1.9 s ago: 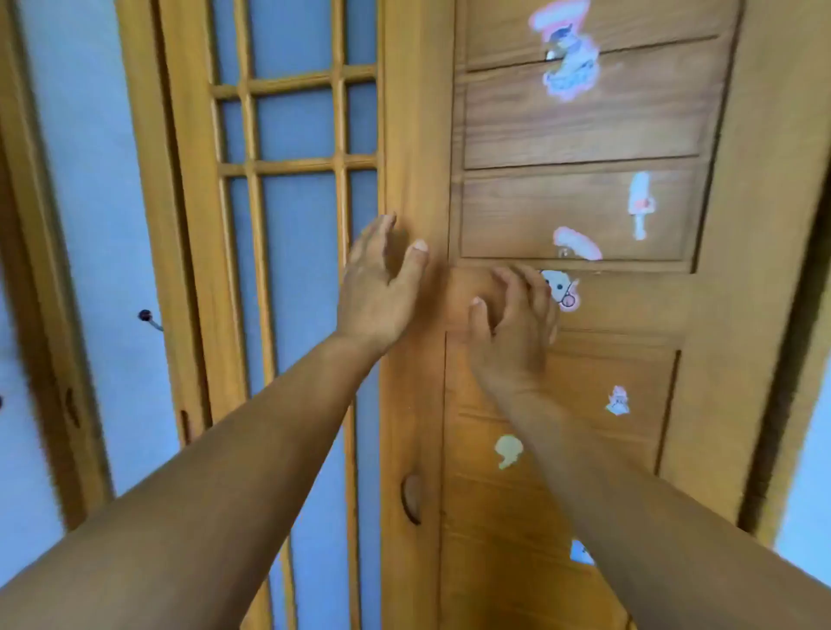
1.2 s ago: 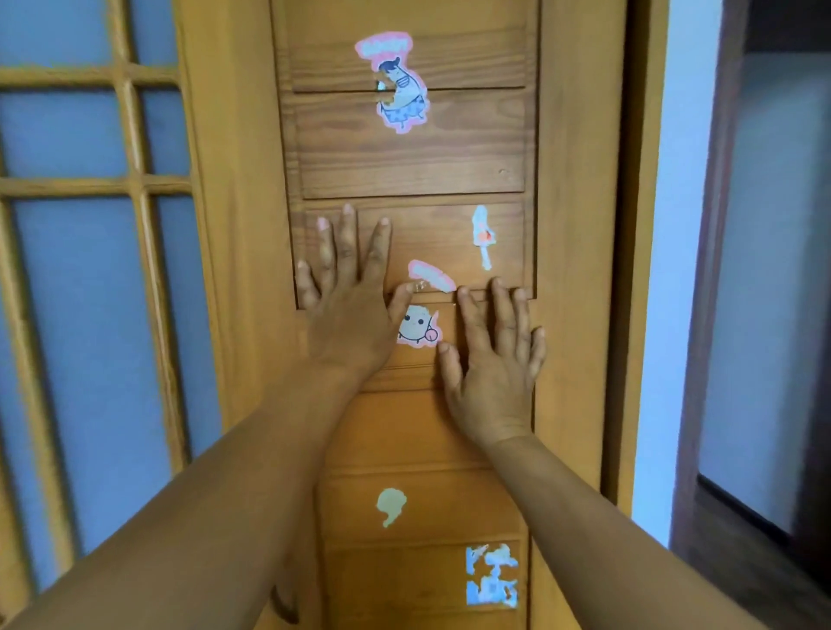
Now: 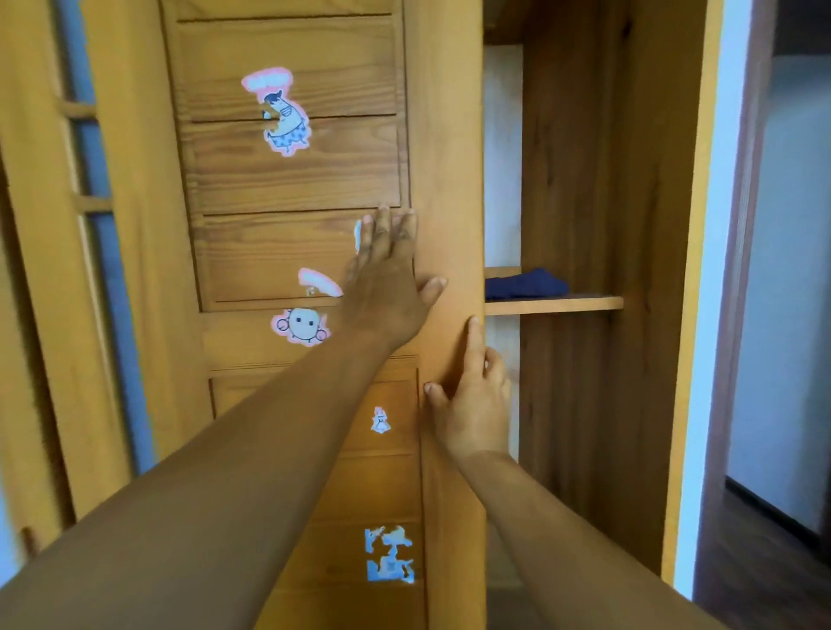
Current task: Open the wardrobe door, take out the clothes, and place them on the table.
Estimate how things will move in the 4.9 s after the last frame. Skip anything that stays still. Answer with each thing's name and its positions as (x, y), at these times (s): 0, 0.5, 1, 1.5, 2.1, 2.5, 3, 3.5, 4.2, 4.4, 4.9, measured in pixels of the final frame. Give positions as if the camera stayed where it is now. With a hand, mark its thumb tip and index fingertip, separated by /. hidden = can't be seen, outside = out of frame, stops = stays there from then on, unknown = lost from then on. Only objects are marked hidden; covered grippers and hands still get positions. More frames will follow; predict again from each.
wooden sliding wardrobe door with stickers: (306, 335) (199, 337) (189, 336) (177, 348) (177, 348) (177, 348) (177, 348) hidden hidden hidden hidden
navy blue T-shirt: (525, 284) (525, 284) (525, 284) (525, 284) (474, 288) (479, 273) (545, 248) outside outside outside outside
left hand: (438, 273)/(404, 204) (374, 295)/(325, 211) (353, 297)/(311, 214) (423, 261)/(417, 198) (447, 274)/(424, 280) (449, 265)/(439, 241) (506, 248)/(497, 209) (829, 348)/(806, 286) outside outside outside
right hand: (432, 377)/(481, 312) (354, 389)/(379, 319) (341, 387)/(365, 316) (457, 286)/(470, 231) (492, 283)/(511, 290) (503, 262)/(506, 255) (590, 243)/(614, 200) outside outside outside unknown

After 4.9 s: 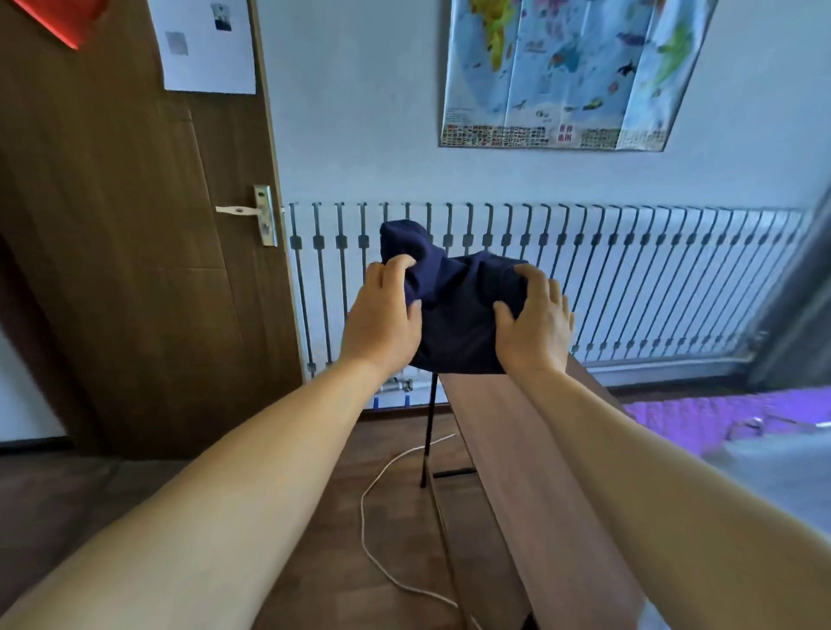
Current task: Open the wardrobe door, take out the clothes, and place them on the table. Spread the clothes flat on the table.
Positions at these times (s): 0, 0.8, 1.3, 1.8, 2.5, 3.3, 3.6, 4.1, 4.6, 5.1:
navy blue T-shirt: (457, 305) (503, 314) (541, 356) (538, 388) (540, 371) (590, 452) (595, 453) (603, 438) (600, 448) (596, 429)
left hand: (418, 295)/(411, 254) (466, 286)/(470, 269) (515, 326)/(518, 316) (517, 353)/(500, 346) (555, 363)/(562, 366) (551, 424)/(575, 417) (556, 416)/(575, 406) (581, 390)/(590, 376) (577, 371)/(583, 369) (569, 374)/(578, 352)
right hand: (501, 300)/(519, 268) (525, 300)/(543, 280) (567, 339)/(577, 328) (554, 385)/(572, 383) (577, 372)/(577, 371) (589, 446)/(609, 445) (615, 471)/(645, 468) (651, 447)/(692, 454) (662, 457)/(683, 466) (655, 441)/(648, 419)

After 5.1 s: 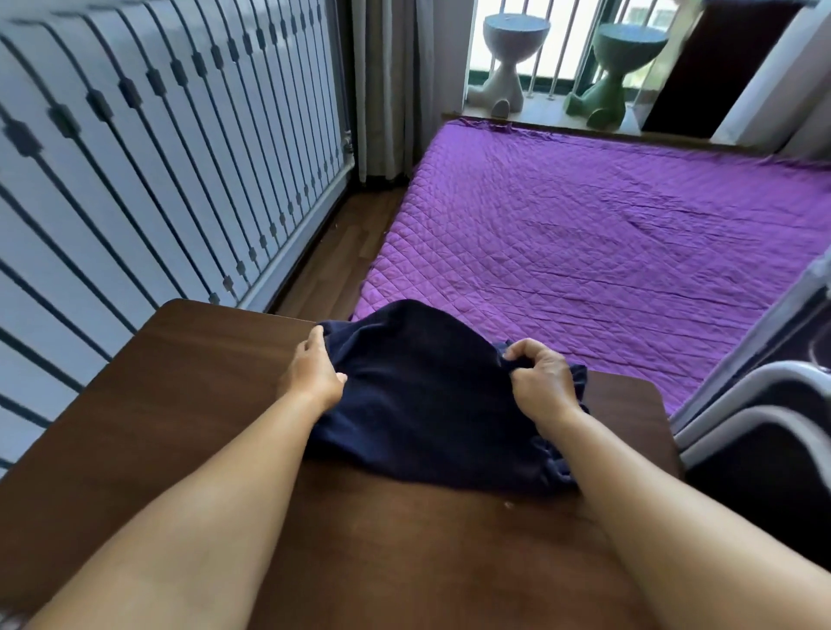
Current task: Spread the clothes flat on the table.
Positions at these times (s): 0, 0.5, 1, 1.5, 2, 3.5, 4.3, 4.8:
navy blue T-shirt: (428, 403) (428, 433) (421, 480) (394, 575) (407, 573) (409, 570) (438, 484) (443, 470)
left hand: (342, 371)/(316, 325) (385, 440)/(433, 377) (378, 515)/(376, 506) outside (293, 628)/(326, 538) (343, 527)/(351, 454) (412, 414)/(399, 370) (416, 391)/(399, 349)
right hand: (521, 380)/(502, 364) (508, 459)/(474, 449) (554, 507)/(509, 482) outside outside (480, 539)/(506, 474) (482, 421)/(503, 380) (494, 393)/(516, 358)

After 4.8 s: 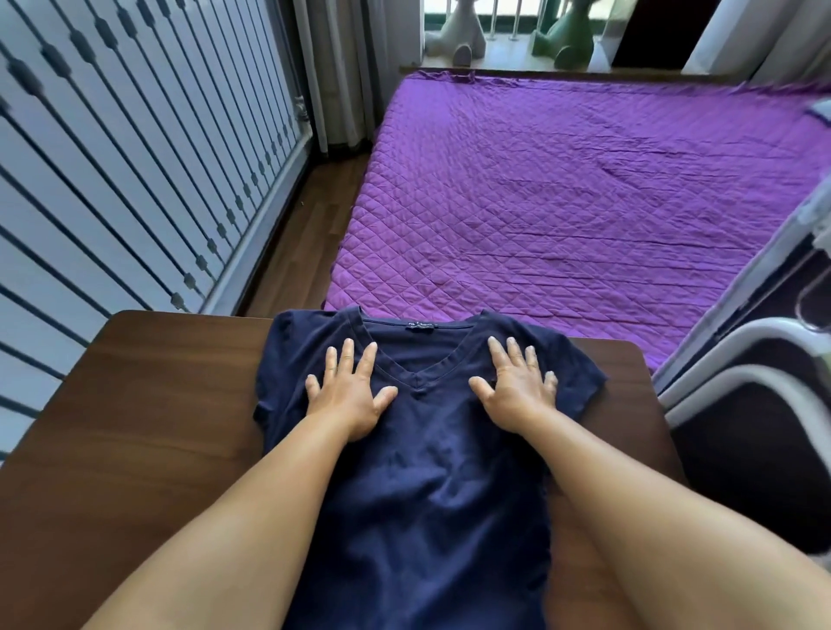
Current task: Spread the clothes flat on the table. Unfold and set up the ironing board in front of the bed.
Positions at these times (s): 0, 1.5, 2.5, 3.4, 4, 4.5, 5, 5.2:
navy blue T-shirt: (426, 461) outside stops
gray folding ironing board: (763, 416) (763, 416) (763, 416) (763, 416) (768, 488) (660, 445) (641, 434) (627, 440)

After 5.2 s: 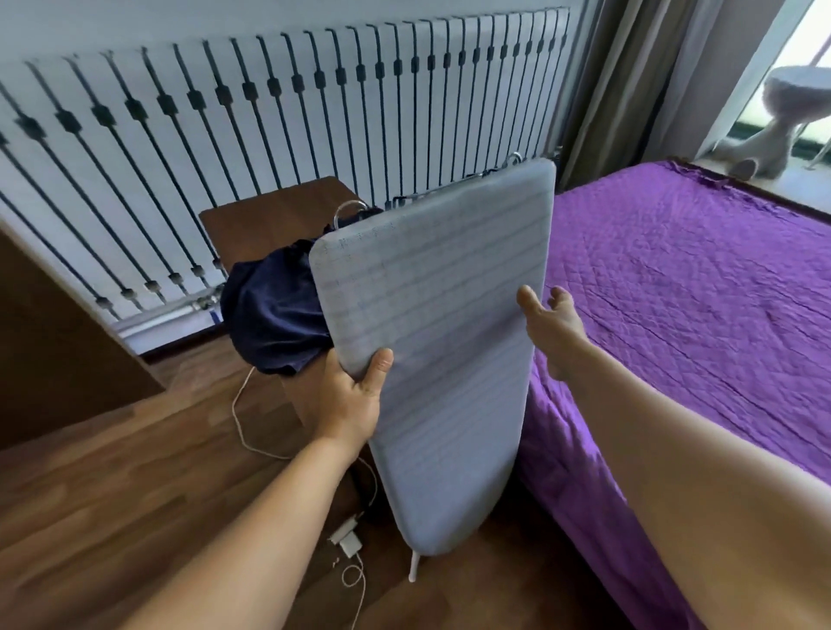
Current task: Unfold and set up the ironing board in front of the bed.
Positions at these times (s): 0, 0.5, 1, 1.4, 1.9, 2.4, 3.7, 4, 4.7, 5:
gray folding ironing board: (441, 351) (442, 364) (485, 418) (486, 432) (500, 425) (502, 411) (583, 420) (584, 394) (703, 475) outside
left hand: (399, 343)/(373, 339) (391, 336)/(374, 340) (393, 329)/(394, 354) (408, 398)/(415, 411) (428, 383)/(432, 407) (460, 336)/(454, 364) (585, 376)/(566, 399) (555, 352)/(544, 364) (562, 366)/(565, 381) (617, 399)/(627, 406)
right hand: (522, 285)/(551, 285) (516, 276)/(525, 286) (534, 270)/(542, 291) (520, 267)/(549, 296) (538, 265)/(566, 295) (502, 331)/(555, 323) outside outside outside outside

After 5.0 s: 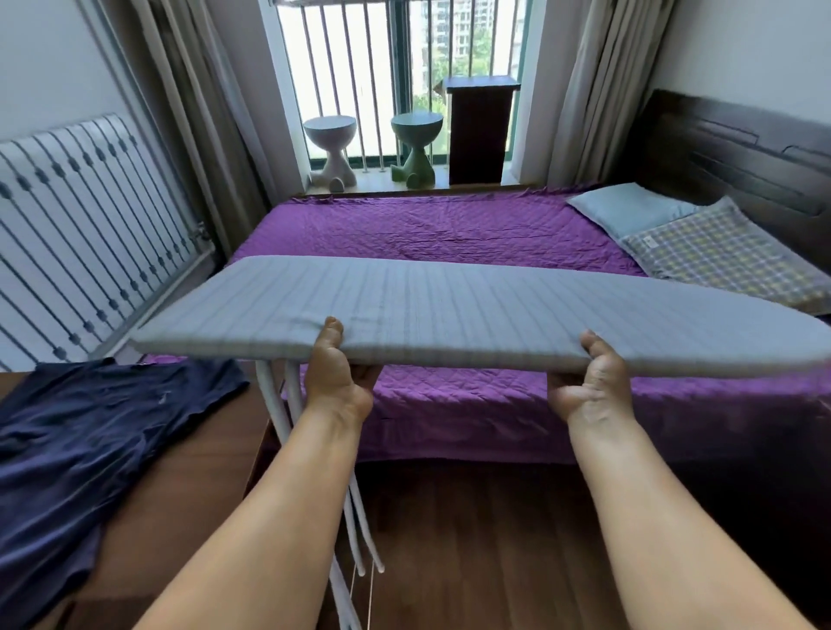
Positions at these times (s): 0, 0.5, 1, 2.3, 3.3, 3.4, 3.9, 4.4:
gray folding ironing board: (467, 314) (519, 292) (497, 307) (475, 309) (469, 338) (469, 343) (475, 368) (480, 389)
left hand: (344, 314)/(351, 314) (413, 305)/(420, 304) (392, 316)/(397, 317) (330, 401)/(288, 380) (391, 361)/(389, 367) (396, 361)/(395, 369) (431, 388)/(441, 395) (457, 397)/(460, 399)
right hand: (571, 328)/(579, 326) (610, 303)/(620, 301) (593, 320)/(599, 318) (559, 293)/(558, 293) (559, 336)/(561, 342) (556, 340)/(557, 341) (563, 354)/(562, 351) (562, 376)/(568, 386)

